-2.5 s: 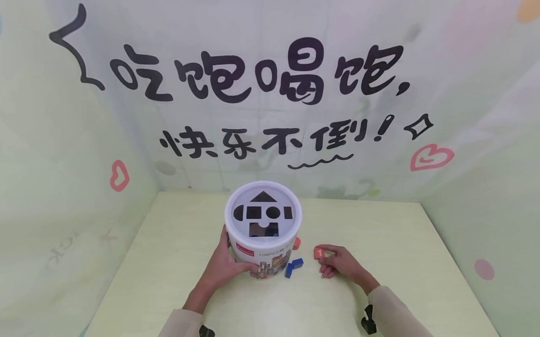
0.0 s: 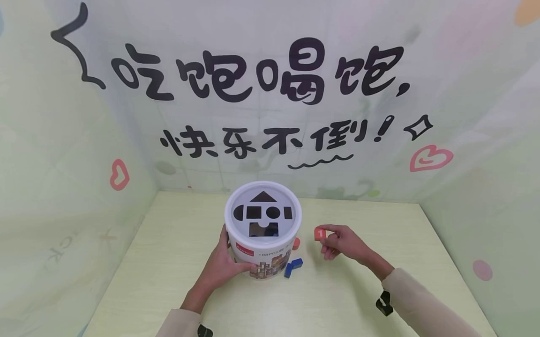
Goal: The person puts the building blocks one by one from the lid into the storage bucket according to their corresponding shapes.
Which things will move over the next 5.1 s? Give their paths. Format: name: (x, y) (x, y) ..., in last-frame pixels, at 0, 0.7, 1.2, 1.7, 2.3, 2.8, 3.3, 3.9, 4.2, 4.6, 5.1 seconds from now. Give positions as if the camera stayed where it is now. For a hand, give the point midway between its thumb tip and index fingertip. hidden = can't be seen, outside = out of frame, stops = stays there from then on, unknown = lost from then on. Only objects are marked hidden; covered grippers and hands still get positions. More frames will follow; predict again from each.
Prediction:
red cube block: (320, 234) (314, 222) (313, 216) (312, 211) (297, 210) (293, 203) (275, 202) (259, 210) (254, 210) (255, 216) (257, 222)
right hand: (310, 235) (305, 224) (302, 218) (301, 211) (286, 212) (282, 206) (264, 206) (249, 214) (244, 214) (245, 209) (246, 206)

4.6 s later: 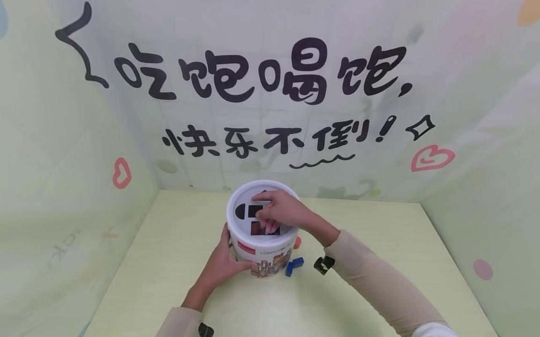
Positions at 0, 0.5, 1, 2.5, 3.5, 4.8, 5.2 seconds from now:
red cube block: (257, 215) (259, 221) (261, 227) stops
right hand: (246, 209) (248, 206) (264, 197) (295, 205) (292, 246) (291, 257) (289, 261)

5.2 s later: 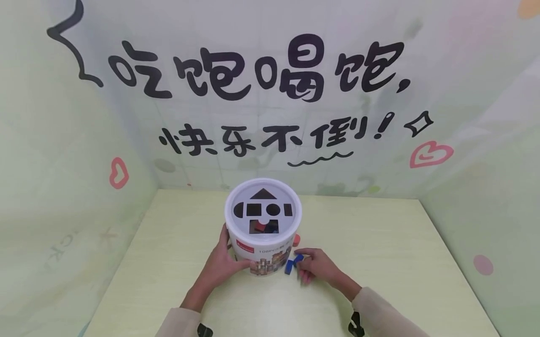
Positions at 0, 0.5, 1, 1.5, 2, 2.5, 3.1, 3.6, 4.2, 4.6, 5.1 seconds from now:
blue rectangular block: (298, 258) (300, 257) (299, 258) (301, 250) (303, 238) (308, 225) (312, 213) (309, 205) (294, 204) stops
right hand: (288, 259) (291, 256) (287, 259) (290, 253) (292, 242) (296, 225) (300, 213) (297, 206) (282, 207) stops

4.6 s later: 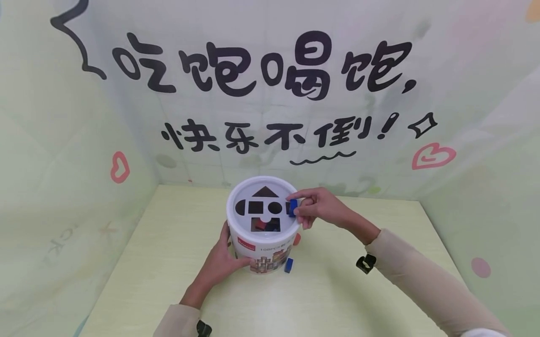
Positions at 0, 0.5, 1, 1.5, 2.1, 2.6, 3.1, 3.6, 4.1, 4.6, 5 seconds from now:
right hand: (283, 206) (281, 203) (284, 203) (289, 204) (295, 207) (298, 216) (295, 230) (291, 240) (288, 248) (283, 260) (281, 263)

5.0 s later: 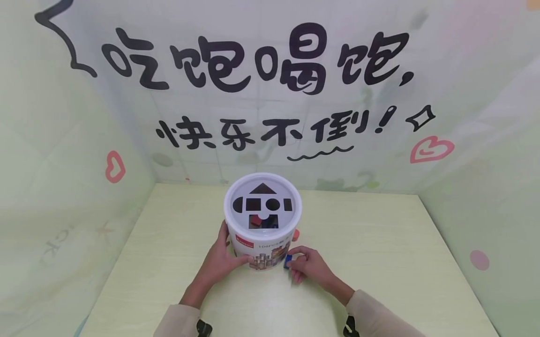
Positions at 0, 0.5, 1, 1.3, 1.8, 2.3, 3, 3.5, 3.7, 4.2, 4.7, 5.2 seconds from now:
blue rectangular block: (288, 261) (288, 260) (290, 258) (293, 248) (296, 236) (300, 225) (307, 207) (312, 198) (311, 197) (301, 197) (292, 197) (288, 199)
right hand: (279, 260) (279, 261) (281, 258) (284, 250) (286, 235) (289, 225) (297, 207) (303, 198) (301, 196) (293, 196) (285, 197) (280, 199)

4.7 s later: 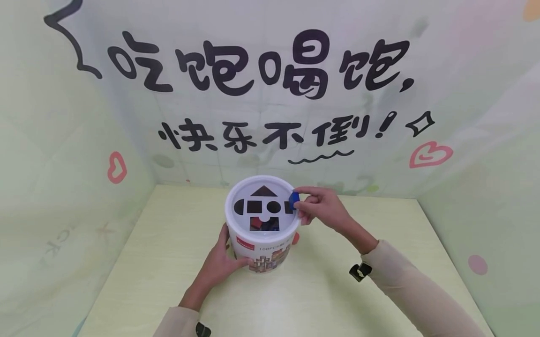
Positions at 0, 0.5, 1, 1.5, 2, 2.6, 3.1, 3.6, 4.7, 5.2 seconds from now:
red cylinder block: (296, 238) (296, 238) (296, 238) (296, 238) (296, 238) (296, 238) (296, 238) (296, 237) (300, 231) (303, 226)
right hand: (286, 199) (281, 202) (284, 199) (293, 197) (292, 205) (290, 218) (287, 228) (286, 233) (286, 237) (289, 229)

